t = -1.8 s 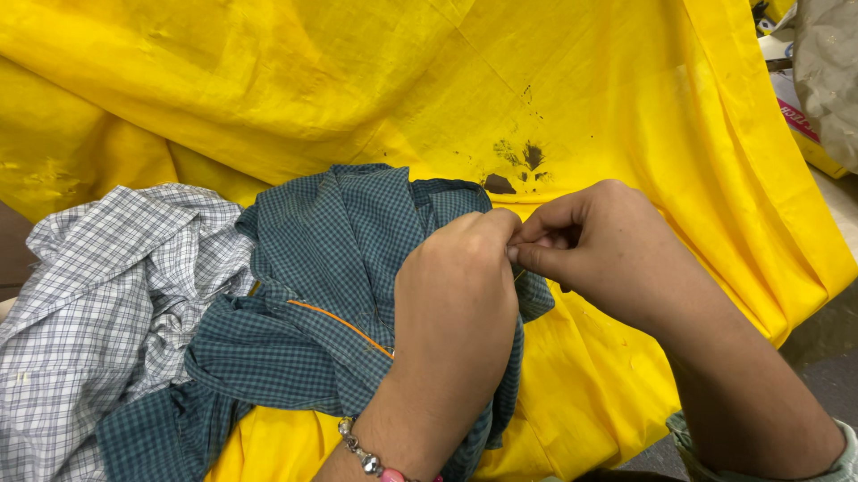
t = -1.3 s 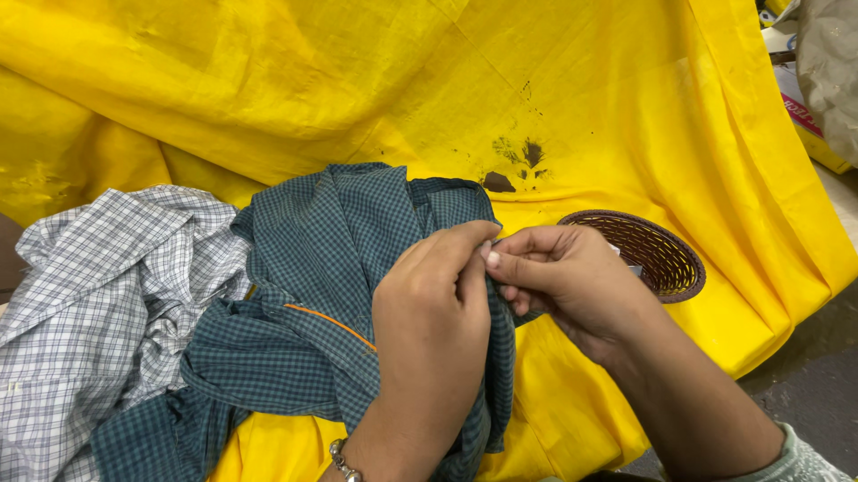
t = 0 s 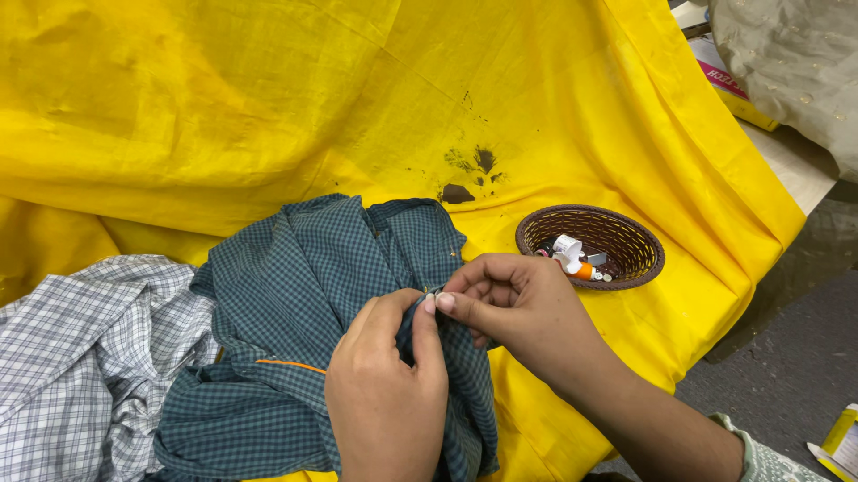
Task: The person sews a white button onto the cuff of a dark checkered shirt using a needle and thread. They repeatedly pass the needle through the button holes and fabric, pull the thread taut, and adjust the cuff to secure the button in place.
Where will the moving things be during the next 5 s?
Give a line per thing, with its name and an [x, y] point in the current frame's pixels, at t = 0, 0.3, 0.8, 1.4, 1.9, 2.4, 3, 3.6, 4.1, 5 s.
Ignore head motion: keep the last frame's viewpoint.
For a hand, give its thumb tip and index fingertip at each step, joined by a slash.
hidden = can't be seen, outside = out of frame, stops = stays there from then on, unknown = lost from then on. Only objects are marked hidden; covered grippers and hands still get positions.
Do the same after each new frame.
dark teal checkered shirt: [319, 328] [316, 331] [314, 332] [323, 329] [329, 321] [328, 321] [322, 316] [336, 318] [328, 320] [377, 325]
needle with orange thread: [432, 291] [426, 306] [414, 305] hidden hidden hidden [438, 284] [466, 326] [496, 236] [497, 172]
left hand: [428, 306]/[415, 302] [426, 316]/[413, 312] [409, 318]/[397, 320] [416, 321]/[408, 319] [435, 319]/[426, 316] [449, 334]/[438, 327] [447, 326]/[441, 310] [464, 350]/[457, 335] [458, 351]/[449, 341] [393, 318]/[381, 302]
right hand: [445, 300]/[445, 302] [434, 314]/[437, 313] [434, 323]/[422, 315] [436, 324]/[427, 309] [449, 320]/[442, 308] [459, 325]/[461, 325] [461, 316]/[451, 303] [463, 319]/[466, 320] [501, 235]/[494, 242] [502, 176]/[504, 178]

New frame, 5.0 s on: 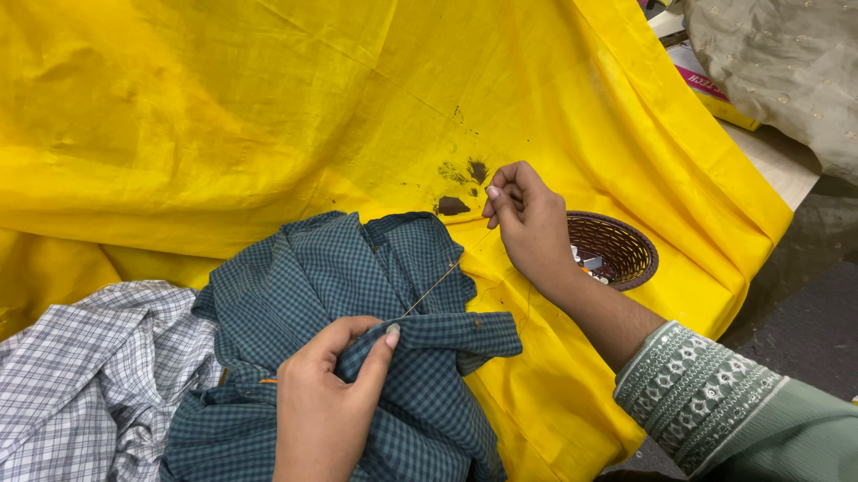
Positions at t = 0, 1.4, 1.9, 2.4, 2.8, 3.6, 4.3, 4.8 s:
dark teal checkered shirt: [375, 345] [365, 360] [365, 369] [380, 378] [397, 386] [415, 385] [398, 385] [367, 354]
white button: hidden [418, 203] [432, 213] [437, 242] [457, 280] [483, 304] [478, 262] [444, 196]
left hand: [390, 338]/[378, 322] [405, 211]/[411, 210] [427, 219]/[424, 215] [430, 243]/[417, 228] [454, 284]/[461, 255] [462, 309]/[499, 288] [475, 265]/[482, 243] [431, 201]/[434, 183]
right hand: [493, 191]/[494, 193] [438, 199]/[432, 207] [468, 150]/[438, 159] [459, 223]/[446, 225] [484, 274]/[456, 263] [502, 296]/[476, 287] [485, 269]/[446, 267] [463, 213]/[431, 190]

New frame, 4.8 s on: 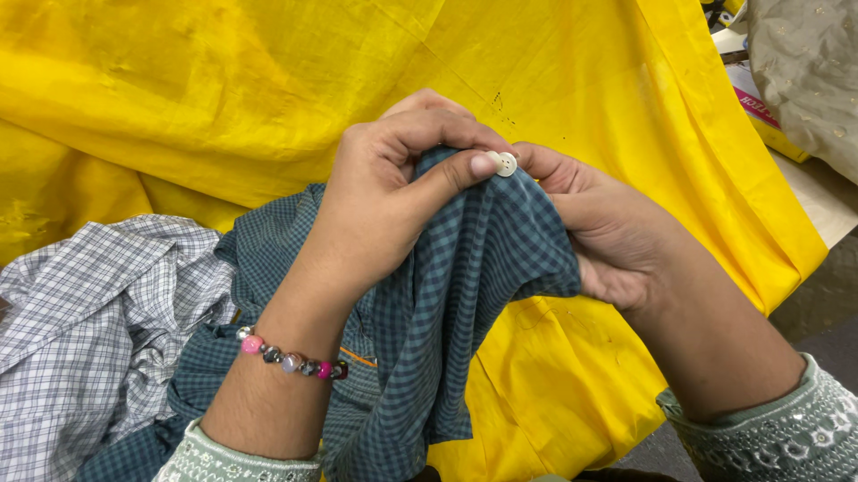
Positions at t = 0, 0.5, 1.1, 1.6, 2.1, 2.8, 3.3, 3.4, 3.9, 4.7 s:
dark teal checkered shirt: [409, 301] [405, 308] [418, 306] [425, 316] [431, 315] [435, 317] [439, 315] [439, 314] [435, 314] [429, 315]
white button: [505, 163] [492, 188] [491, 171] [482, 157] [484, 158] [499, 157] [501, 158] [500, 158] [507, 165] [510, 154]
left hand: [493, 166]/[497, 152] [490, 212]/[487, 183] [489, 186]/[488, 166] [481, 169]/[490, 156] [477, 166]/[492, 160] [492, 167]/[506, 159] [491, 166]/[509, 156] [489, 163]/[507, 157] [503, 175]/[515, 158] [503, 162]/[516, 154]
right hand: [517, 187]/[490, 162] [509, 201]/[469, 181] [497, 220]/[461, 198] [497, 216]/[481, 201] [506, 211]/[487, 192] [525, 200]/[504, 188] [525, 205]/[503, 188] [523, 209]/[501, 188] [523, 202]/[500, 170] [522, 203]/[485, 161]

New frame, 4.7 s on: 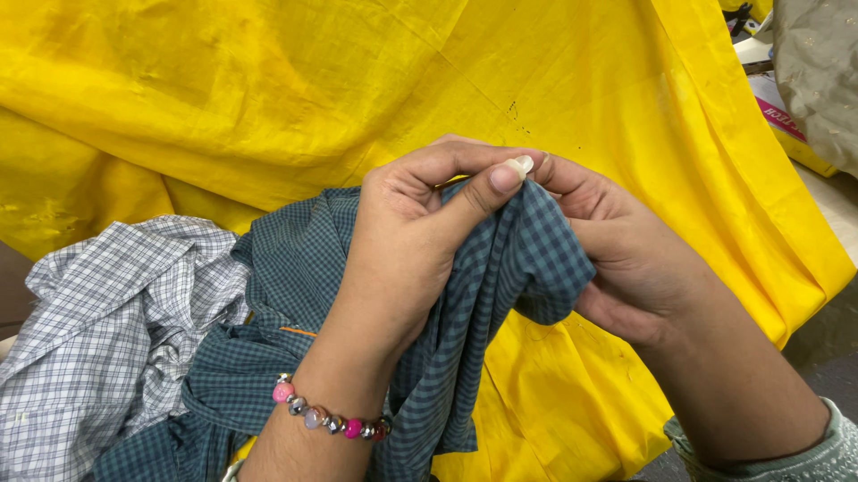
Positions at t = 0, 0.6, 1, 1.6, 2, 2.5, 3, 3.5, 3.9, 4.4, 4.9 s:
dark teal checkered shirt: [437, 324] [439, 324] [440, 324] [443, 323] [444, 324] [440, 324] [437, 333] [334, 299] [345, 304] [345, 301] [367, 309]
white button: [523, 163] [524, 159] [529, 161] [540, 164] [539, 168] [537, 168] [514, 208] [477, 290] [478, 322] hidden hidden
left hand: [515, 172]/[529, 163] [516, 167]/[532, 157] [518, 171]/[532, 159] [534, 173]/[547, 161] [533, 178]/[537, 167] [529, 177]/[541, 162] [508, 220]/[514, 208] [479, 302]/[483, 274] [478, 329]/[474, 305] [456, 302]/[451, 288] [487, 304]/[494, 290]
right hand: [534, 212]/[497, 169] [537, 215]/[506, 167] [536, 202]/[504, 170] [554, 204]/[530, 174] [545, 203]/[510, 167] [541, 209]/[506, 169] [526, 215]/[510, 207] [486, 287]/[479, 275] [484, 296]/[473, 294] [465, 312]/[457, 291] [501, 294]/[505, 282]

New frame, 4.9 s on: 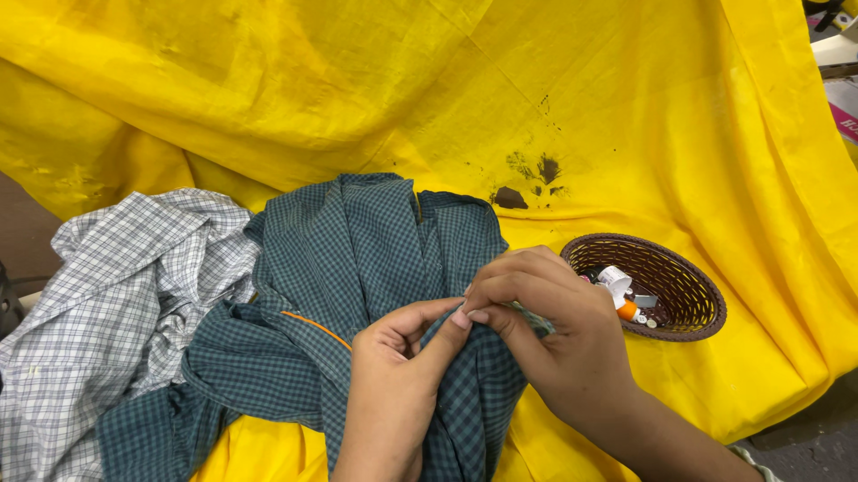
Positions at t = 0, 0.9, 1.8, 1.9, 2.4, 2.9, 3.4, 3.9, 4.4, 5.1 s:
dark teal checkered shirt: [342, 308] [347, 317] [332, 327] [328, 329] [315, 338] [322, 350] [199, 376] [192, 382] [197, 380] [200, 378]
white button: hidden hidden [287, 299] [287, 301] [297, 315] [323, 284] [330, 245] [332, 249] [340, 250] [345, 250]
needle with orange thread: hidden hidden [501, 248] [495, 254] [446, 259] [399, 263] [356, 268] [353, 266] [360, 259] [364, 256]
left hand: [466, 317]/[477, 301] [469, 321]/[474, 313] [281, 305]/[289, 297] [281, 307]/[289, 300] [292, 318]/[299, 313] [315, 291]/[327, 278] [312, 250]/[338, 239] [311, 253]/[336, 238] [323, 254]/[344, 237] [329, 253]/[350, 240]
right hand: [476, 313]/[481, 302] [485, 317]/[490, 314] [519, 288]/[506, 275] [511, 304]/[501, 283] [566, 294]/[569, 261] [478, 298]/[470, 284] [371, 285]/[364, 281] [372, 281]/[356, 276] [379, 275]/[364, 274] [367, 272]/[376, 261]

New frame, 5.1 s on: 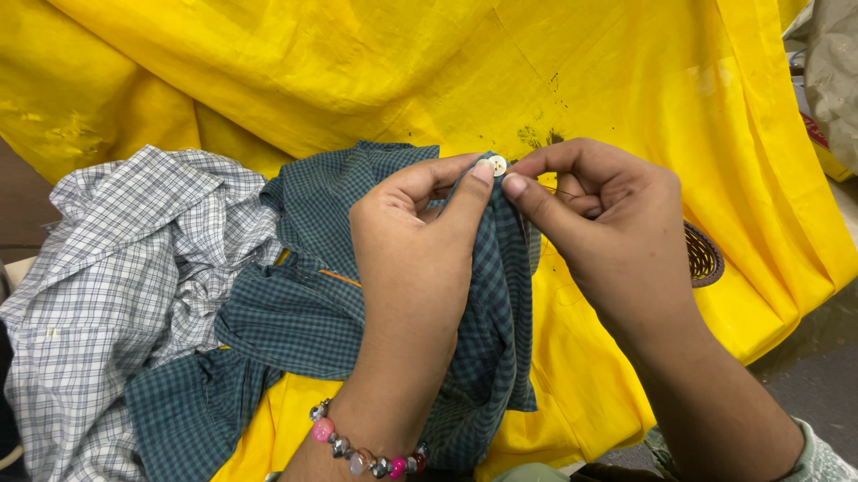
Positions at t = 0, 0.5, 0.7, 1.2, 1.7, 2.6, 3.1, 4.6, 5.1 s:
dark teal checkered shirt: [338, 295] [339, 295] [342, 296] [344, 298] [340, 298] [344, 293] [351, 292] [367, 291] [357, 287]
white button: [496, 165] [513, 165] [524, 162] [535, 169] [511, 168] [519, 164] hidden hidden [497, 237]
needle with orange thread: [507, 174] [551, 136] [543, 149] [540, 158] [540, 166] [539, 178] [538, 198] hidden [502, 258]
left hand: [487, 164]/[495, 158] [504, 164]/[504, 161] [512, 159]/[515, 148] [526, 168]/[528, 161] [503, 166]/[507, 160] [516, 171]/[514, 160] [526, 198]/[528, 173] [513, 239]/[517, 218] [489, 241]/[492, 223]
right hand: [511, 190]/[516, 181] [543, 164]/[538, 176] [555, 155]/[551, 163] [555, 147]/[553, 156] [580, 158]/[577, 146] [569, 189]/[551, 178] [575, 215]/[566, 202] [525, 231]/[537, 216] [513, 241]/[504, 221]

